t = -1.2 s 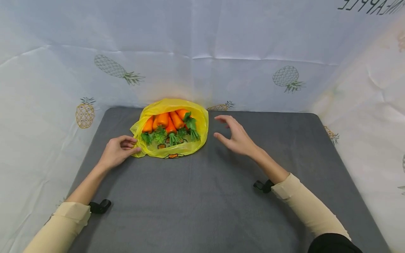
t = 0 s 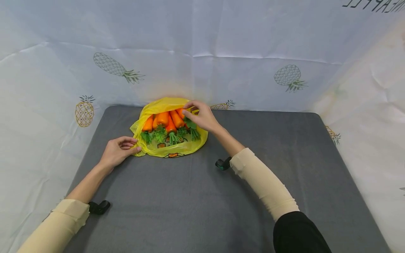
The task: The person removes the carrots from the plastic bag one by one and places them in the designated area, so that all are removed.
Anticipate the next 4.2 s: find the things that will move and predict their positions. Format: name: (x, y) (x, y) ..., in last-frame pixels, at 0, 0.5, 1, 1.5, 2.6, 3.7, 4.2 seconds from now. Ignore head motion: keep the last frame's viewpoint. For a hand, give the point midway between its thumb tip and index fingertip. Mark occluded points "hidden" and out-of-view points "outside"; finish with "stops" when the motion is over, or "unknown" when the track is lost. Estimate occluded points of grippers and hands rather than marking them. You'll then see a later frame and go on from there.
orange carrot with broad green leaves: (181, 113) (182, 112) (181, 112) (184, 112) (221, 113) (228, 117) (223, 121)
right hand: (182, 110) (181, 113) (182, 112) (187, 112) (228, 116) (232, 118) (226, 125)

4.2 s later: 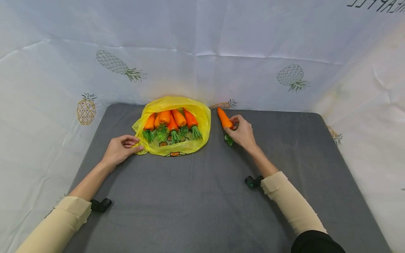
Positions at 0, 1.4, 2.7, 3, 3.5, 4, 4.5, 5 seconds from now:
right hand: (228, 124) (217, 122) (190, 121) (187, 122) (187, 124) (189, 125) (191, 130) (196, 133)

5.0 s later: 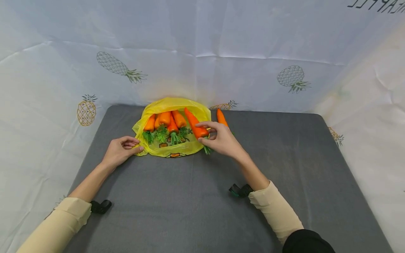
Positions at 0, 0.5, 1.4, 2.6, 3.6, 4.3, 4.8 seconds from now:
red-orange carrot with green stalks: (196, 125) (214, 120) (234, 122) stops
right hand: (196, 134) (215, 128) (235, 126) (234, 128) (231, 117) (209, 115) (195, 114)

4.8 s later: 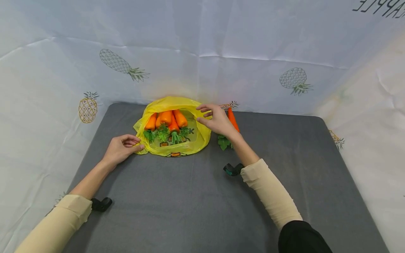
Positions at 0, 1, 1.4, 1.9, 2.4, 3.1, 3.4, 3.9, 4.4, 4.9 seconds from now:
orange carrot with frilly green leaves: (180, 119) (181, 119) (181, 119) (183, 118) (185, 120) (190, 122) (200, 119) (224, 114) (241, 116) (246, 122)
right hand: (197, 114) (178, 119) (178, 118) (181, 118) (185, 122) (191, 126) (202, 124) (226, 119) (244, 119) (248, 123)

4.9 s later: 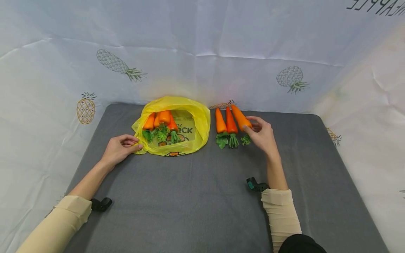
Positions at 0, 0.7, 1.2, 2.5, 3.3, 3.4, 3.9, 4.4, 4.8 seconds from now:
right hand: (246, 122) (246, 126) (244, 127) (242, 119) (216, 116) (213, 116) (199, 118) (179, 119) (168, 118)

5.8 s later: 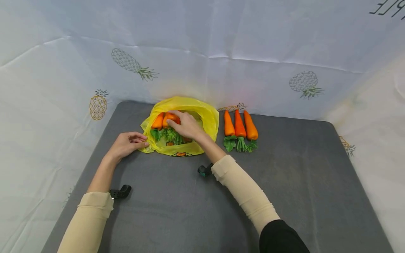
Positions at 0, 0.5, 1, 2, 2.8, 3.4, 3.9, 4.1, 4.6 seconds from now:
thick orange carrot with frilly green leaves: (173, 118) (173, 118) (174, 120) (179, 124) (207, 117) (246, 115) (262, 119) (262, 122) (262, 127)
right hand: (165, 115) (166, 119) (166, 120) (176, 131) (207, 126) (246, 120) (262, 123) (263, 126) (262, 130)

